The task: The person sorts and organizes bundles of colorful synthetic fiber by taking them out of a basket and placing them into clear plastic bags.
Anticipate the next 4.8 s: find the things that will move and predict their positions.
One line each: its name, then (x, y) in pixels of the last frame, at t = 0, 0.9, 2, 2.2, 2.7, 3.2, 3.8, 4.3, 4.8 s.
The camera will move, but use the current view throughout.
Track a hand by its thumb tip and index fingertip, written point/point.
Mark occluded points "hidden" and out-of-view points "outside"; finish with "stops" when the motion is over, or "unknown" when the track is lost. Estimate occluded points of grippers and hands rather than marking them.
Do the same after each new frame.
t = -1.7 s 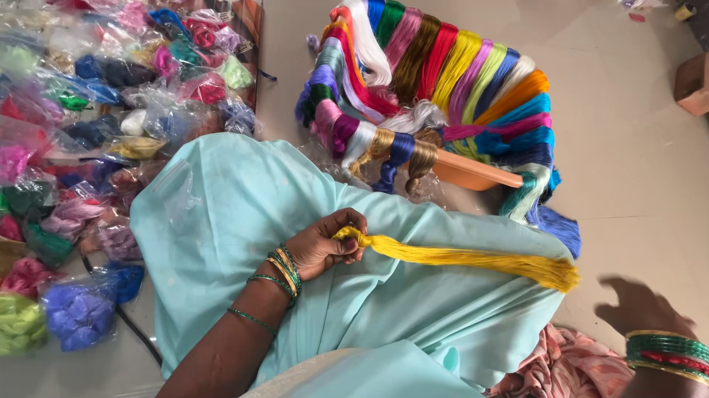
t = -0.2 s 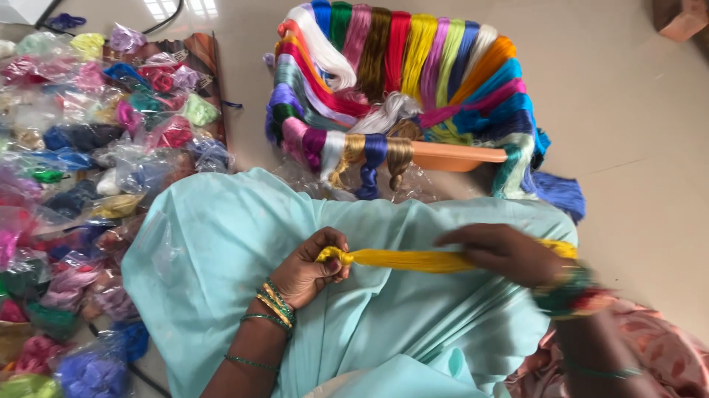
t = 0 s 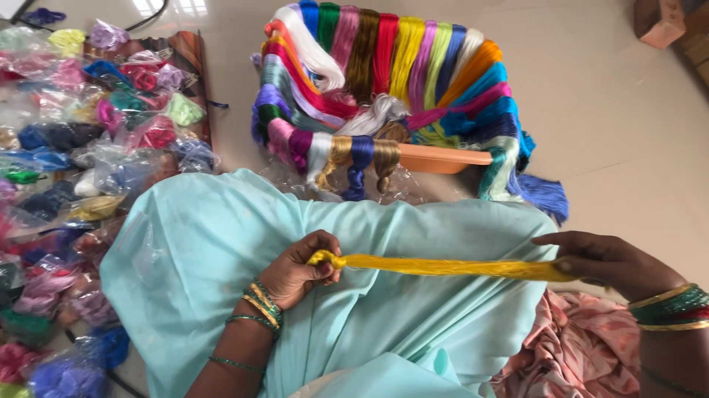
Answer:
yellow fiber bundle: (445, 266) (442, 252) (430, 265) (430, 263) (426, 242) (433, 261) (431, 242) (422, 251) (431, 249)
left hand: (334, 268)/(335, 255) (329, 269)/(332, 254) (322, 263)/(325, 249) (325, 262)/(327, 248) (321, 264)/(324, 250) (325, 260)/(328, 245) (322, 262)/(324, 248) (323, 259)/(326, 244) (328, 267)/(329, 252)
right hand: (564, 263)/(540, 243) (547, 237)/(541, 228) (585, 265)/(583, 246) (547, 231)/(553, 200) (493, 244)/(464, 223) (548, 236)/(542, 209) (535, 235)/(519, 219) (425, 235)/(415, 197) (526, 246)/(509, 232)

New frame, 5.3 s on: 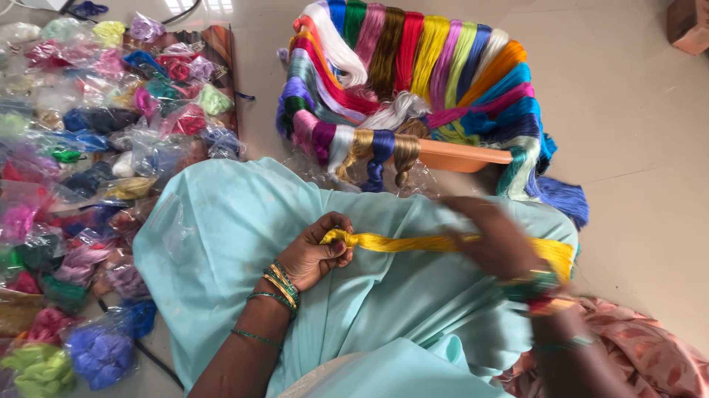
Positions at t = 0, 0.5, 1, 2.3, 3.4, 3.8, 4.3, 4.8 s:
yellow fiber bundle: (441, 243) (453, 233) (444, 249) (391, 235) (487, 235) (416, 242) (425, 222) (391, 255)
left hand: (344, 244)/(348, 230) (344, 245)/(347, 232) (346, 246)/(348, 233) (338, 246)/(342, 232) (505, 258)/(519, 150) (442, 194)/(443, 209) (434, 231)/(440, 229) (400, 208)/(407, 211)
right hand: (444, 231)/(441, 201) (571, 229)/(565, 212) (465, 211)/(453, 188) (403, 249)/(385, 227) (526, 246)/(506, 226) (468, 252)/(460, 233) (448, 214)/(443, 212) (452, 188)/(438, 184)

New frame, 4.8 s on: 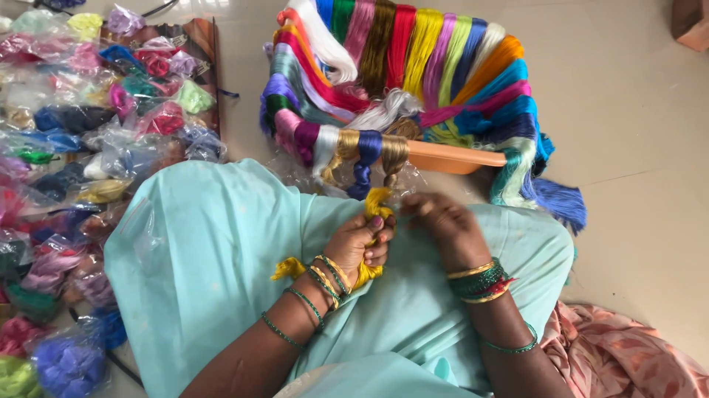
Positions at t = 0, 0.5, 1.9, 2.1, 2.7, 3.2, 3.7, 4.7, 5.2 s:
yellow fiber bundle: (370, 269) (379, 226) (369, 227) (371, 224) (385, 225) (379, 230) (377, 230) (393, 221) (449, 231)
left hand: (381, 219)/(388, 222) (387, 233)/(391, 230) (376, 234)/(358, 203) (380, 229)/(371, 212) (375, 231)/(378, 221) (379, 227)/(377, 218) (381, 237)/(367, 211) (383, 229)/(359, 194) (386, 257)/(380, 245)
right hand: (434, 199)/(420, 194) (398, 238)/(396, 226) (384, 244)/(374, 219) (390, 242)/(379, 218) (394, 229)/(385, 213) (399, 228)/(403, 214) (396, 230)/(399, 221) (434, 211)/(433, 208) (599, 215)/(596, 208)

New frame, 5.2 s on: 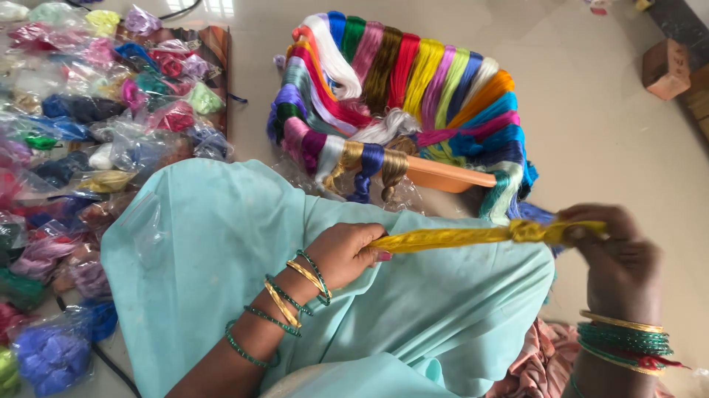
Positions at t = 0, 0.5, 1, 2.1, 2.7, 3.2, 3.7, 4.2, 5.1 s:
yellow fiber bundle: (449, 237) (396, 248) (366, 249) (362, 264) (348, 255) (361, 259) (354, 255) (357, 261) (367, 263)
left hand: (389, 258)/(384, 247) (377, 267)/(370, 238) (367, 232)/(382, 231) (371, 276)/(373, 288) (360, 276)/(344, 239) (369, 278)/(365, 248) (353, 258)/(352, 246) (350, 259)/(355, 248) (356, 259)/(356, 241)
right hand: (583, 228)/(580, 222) (431, 265)/(424, 227) (393, 316)/(380, 290) (376, 287)/(364, 249) (363, 276)/(358, 240) (376, 273)/(368, 252) (374, 269)/(372, 250) (373, 265)/(368, 251) (387, 264)/(384, 241)

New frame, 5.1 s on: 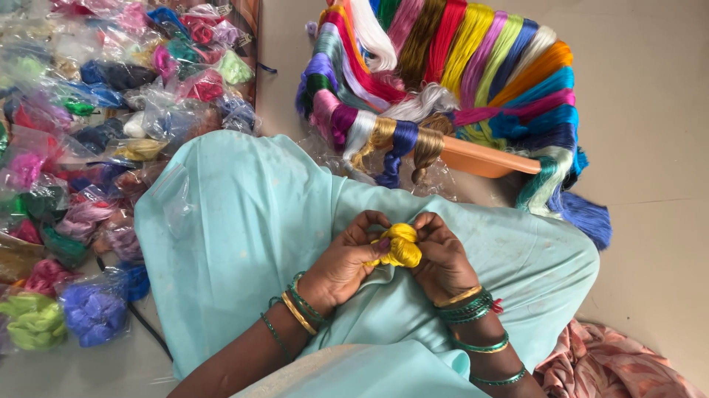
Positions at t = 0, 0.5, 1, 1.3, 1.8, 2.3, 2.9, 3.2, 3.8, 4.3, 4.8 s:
yellow fiber bundle: (398, 247) (400, 240) (403, 234) (422, 222) (420, 209) (349, 197) (369, 224) (365, 227) (367, 229) (353, 226) (362, 224)
clear plastic bag: hidden hidden hidden hidden hidden hidden hidden (471, 180) (457, 186) (422, 198) (420, 184)
left hand: (386, 242)/(386, 222) (391, 240)/(391, 225) (388, 238)/(385, 225) (388, 236)/(381, 230) (403, 241)/(396, 248) (359, 193)/(382, 203) (393, 226)/(383, 230) (385, 223)/(386, 229) (382, 218)/(391, 216) (370, 213)/(376, 183) (380, 217)/(391, 195)
right hand: (418, 249)/(417, 224) (399, 255)/(410, 237) (423, 237)/(424, 227) (443, 216)/(449, 210) (443, 200)/(452, 189) (371, 257)/(364, 224) (456, 180)/(444, 170) (484, 176)/(480, 168) (513, 182)/(518, 170) (475, 198)/(473, 186) (455, 206)/(471, 179)

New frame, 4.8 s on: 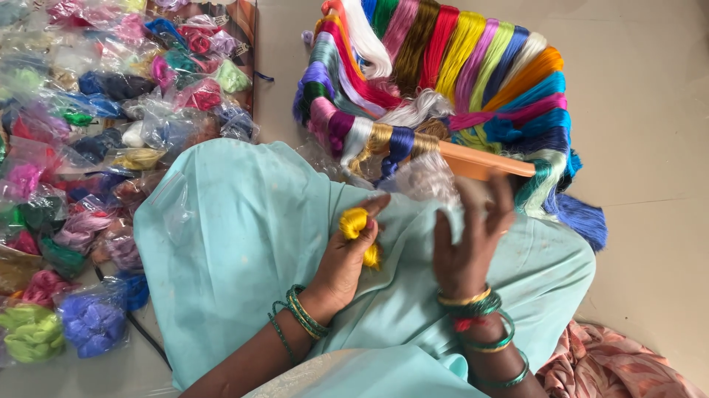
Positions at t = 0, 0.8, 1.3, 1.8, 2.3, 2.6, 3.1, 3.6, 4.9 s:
yellow fiber bundle: (358, 231) (450, 206) (456, 207) (450, 216) (459, 226) (448, 254) (445, 264) (442, 254) (421, 288)
clear plastic bag: (414, 190) (381, 208) (376, 202) (413, 234) (412, 245) (400, 240) (374, 224) (370, 220) (429, 272)
left hand: (375, 224)/(386, 202) (346, 199)/(352, 179) (356, 192)/(341, 194) (413, 221)/(416, 217) (428, 244)/(423, 221) (421, 242)/(419, 218) (429, 250)/(428, 227) (424, 247)/(423, 228) (415, 278)/(416, 235)
right hand: (449, 212)/(463, 186) (460, 229)/(465, 210) (467, 227)/(471, 207) (460, 236)/(460, 215) (473, 253)/(474, 233) (463, 275)/(459, 247) (446, 278)/(440, 245) (429, 264)/(444, 247) (451, 273)/(432, 261)

